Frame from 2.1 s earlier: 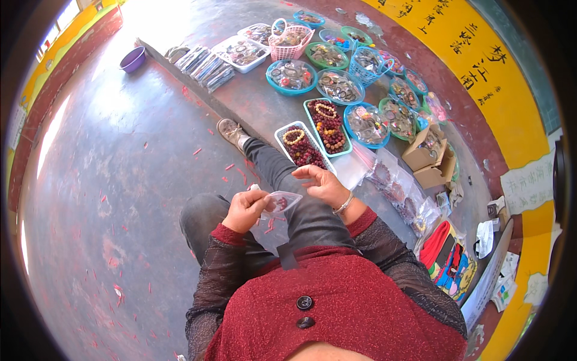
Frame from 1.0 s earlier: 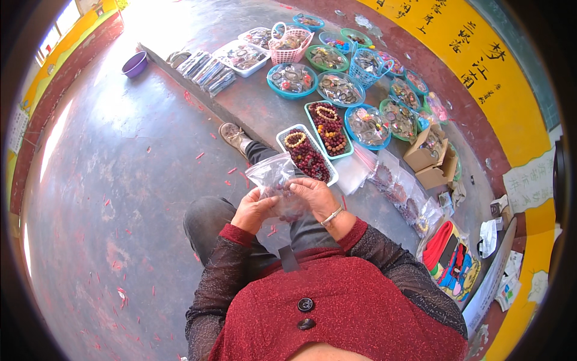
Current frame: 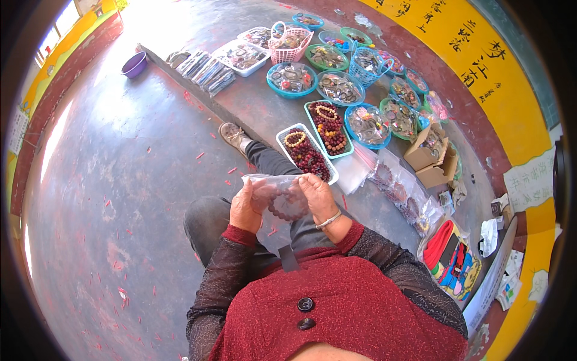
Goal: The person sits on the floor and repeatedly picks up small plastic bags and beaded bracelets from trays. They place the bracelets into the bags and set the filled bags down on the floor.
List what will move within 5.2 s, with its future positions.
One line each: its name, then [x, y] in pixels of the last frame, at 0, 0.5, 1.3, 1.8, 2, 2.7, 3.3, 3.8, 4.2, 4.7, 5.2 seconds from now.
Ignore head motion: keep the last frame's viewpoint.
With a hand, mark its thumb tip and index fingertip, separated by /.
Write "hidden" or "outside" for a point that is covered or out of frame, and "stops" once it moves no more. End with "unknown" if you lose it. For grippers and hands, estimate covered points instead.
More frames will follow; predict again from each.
clear zip bag with dark red bead bracelet: [280, 196] [285, 194] [288, 188] [347, 184] [381, 181] [406, 184] [408, 185] stops
left hand: [251, 182]/[266, 180] [264, 186]/[275, 181] [262, 190]/[270, 177] [269, 193]/[276, 188] [269, 193]/[276, 190] [275, 196]/[280, 195] [277, 196]/[283, 196] [279, 197]/[284, 197] stops
right hand: [301, 178]/[294, 182] [307, 175]/[298, 179] [299, 192]/[290, 186] [343, 187]/[337, 183] [379, 185]/[376, 182] [408, 191]/[406, 191] [408, 195]/[406, 197] [400, 196]/[400, 193] [398, 198]/[399, 193] [398, 198]/[399, 193] [387, 205]/[394, 189]

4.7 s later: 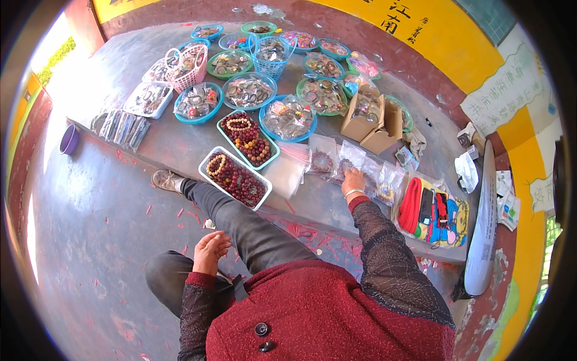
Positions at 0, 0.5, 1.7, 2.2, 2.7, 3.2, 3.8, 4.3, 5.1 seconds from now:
clear zip bag: hidden hidden [292, 174] [296, 177] [212, 232] [215, 240] [233, 257] [210, 239] [217, 234]
left hand: [216, 236]/[222, 234] [217, 237]/[222, 234] [219, 236]/[225, 234] [219, 237]/[225, 233] [186, 229]/[203, 222] [210, 244]/[216, 240] [220, 258]/[226, 253] [203, 245]/[200, 241] [214, 241]/[222, 239]
right hand: [347, 178]/[347, 172] [339, 189]/[341, 170] [301, 180]/[303, 181] [301, 178]/[304, 179] [230, 227]/[225, 228] [235, 233]/[229, 200] [240, 251]/[237, 249] [229, 237]/[230, 237] [224, 236]/[226, 241]

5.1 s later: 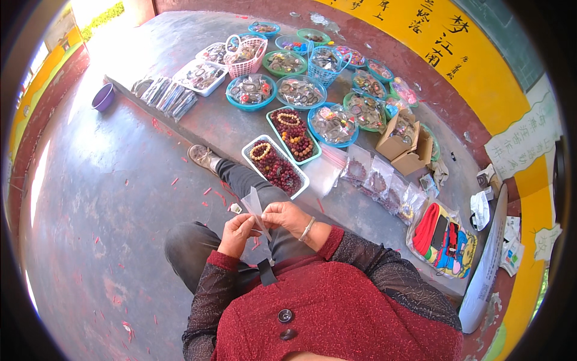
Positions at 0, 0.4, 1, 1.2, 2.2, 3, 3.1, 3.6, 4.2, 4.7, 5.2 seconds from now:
clear zip bag: [256, 212] [251, 205] [243, 208] [241, 206] [238, 214] [240, 206] [241, 210] [240, 220] [250, 234] [251, 238] [244, 208]
left hand: [251, 218]/[258, 218] [259, 224]/[260, 222] [254, 222]/[251, 219] [248, 217]/[245, 216] [251, 218]/[247, 223] [253, 220]/[250, 224] [258, 225]/[254, 230] [263, 228]/[258, 235] [248, 221]/[241, 214] [241, 217]/[240, 215] [230, 204]/[229, 204]
right hand: [263, 215]/[263, 220] [259, 222]/[264, 220] [262, 219]/[267, 215] [266, 216]/[268, 211] [256, 232]/[250, 224] [257, 220]/[245, 212] [253, 225]/[243, 212] [254, 225]/[242, 218] [265, 235]/[260, 229] [263, 236]/[260, 231] [277, 158]/[280, 150]

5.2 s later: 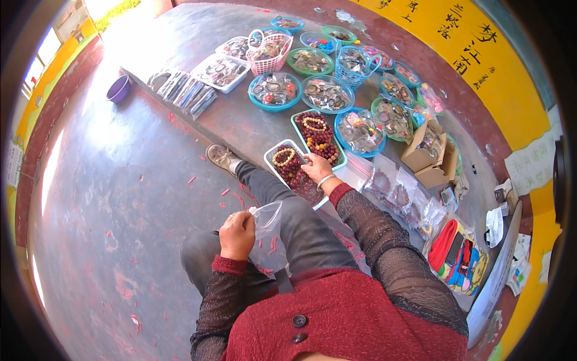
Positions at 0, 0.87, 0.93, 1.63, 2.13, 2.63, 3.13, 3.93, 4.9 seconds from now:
clear zip bag: [265, 222] [265, 223] [266, 225] [278, 253] [283, 252] [282, 253] [283, 251] [281, 248] [271, 255]
dark red bead bracelet: [303, 174] [302, 177] [304, 178] [283, 219] [320, 197] [327, 194] [326, 202] [313, 207] [279, 239]
left hand: [251, 218]/[249, 218] [253, 220]/[251, 219] [253, 220]/[252, 219] [269, 232]/[271, 230] [276, 237]/[276, 237] [276, 237]/[276, 237] [276, 237]/[276, 235] [273, 233]/[273, 231] [273, 232]/[275, 229]
right hand: [301, 166]/[303, 157] [307, 173]/[307, 165] [309, 174]/[307, 166] [298, 221]/[291, 208] [342, 170]/[320, 172] [335, 176]/[319, 172] [325, 187]/[317, 189] [320, 200]/[305, 192] [283, 238]/[280, 234]

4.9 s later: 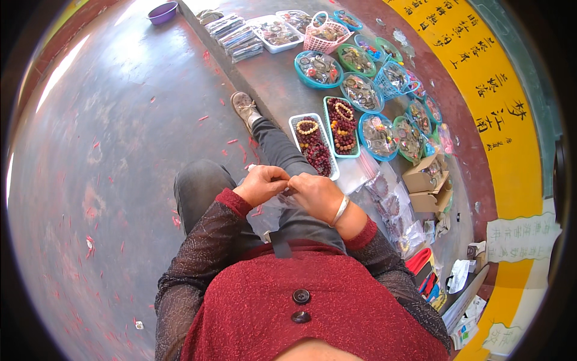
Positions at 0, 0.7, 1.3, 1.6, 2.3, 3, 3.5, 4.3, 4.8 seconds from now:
clear zip bag: [275, 206] [289, 187] [282, 174] [300, 163] [310, 180] [302, 158] [296, 153] [414, 225] [401, 222]
dark red bead bracelet: [291, 191] [286, 194] [282, 196] [296, 180] [293, 192] [289, 182] [289, 180] [402, 229] [391, 225]
left hand: [285, 184]/[287, 183] [283, 179]/[285, 179] [252, 139]/[271, 147] [286, 174]/[293, 166] [293, 196]/[301, 190] [281, 173]/[290, 166] [276, 172]/[284, 164] [276, 175]/[281, 174] [275, 179]/[278, 177]
right hand: [296, 192]/[295, 187] [313, 181]/[315, 162] [296, 189]/[287, 183] [309, 175]/[302, 167] [311, 174]/[317, 159] [333, 154]/[330, 146] [303, 177]/[298, 169] [408, 226]/[407, 225] [399, 228]/[398, 228]

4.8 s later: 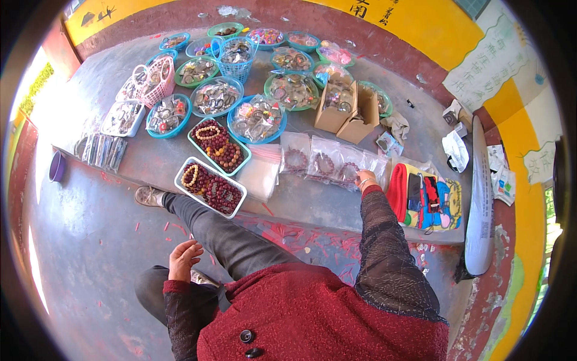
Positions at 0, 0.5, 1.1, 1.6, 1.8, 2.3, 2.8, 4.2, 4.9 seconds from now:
left hand: [192, 246]/[195, 242] [176, 306]/[186, 304] outside outside outside unknown
right hand: [357, 170]/[358, 169] [342, 158]/[345, 151] outside [129, 291]/[126, 286] [121, 243]/[120, 239] [116, 232]/[115, 229] [101, 248]/[99, 244] outside [106, 360]/[103, 354]

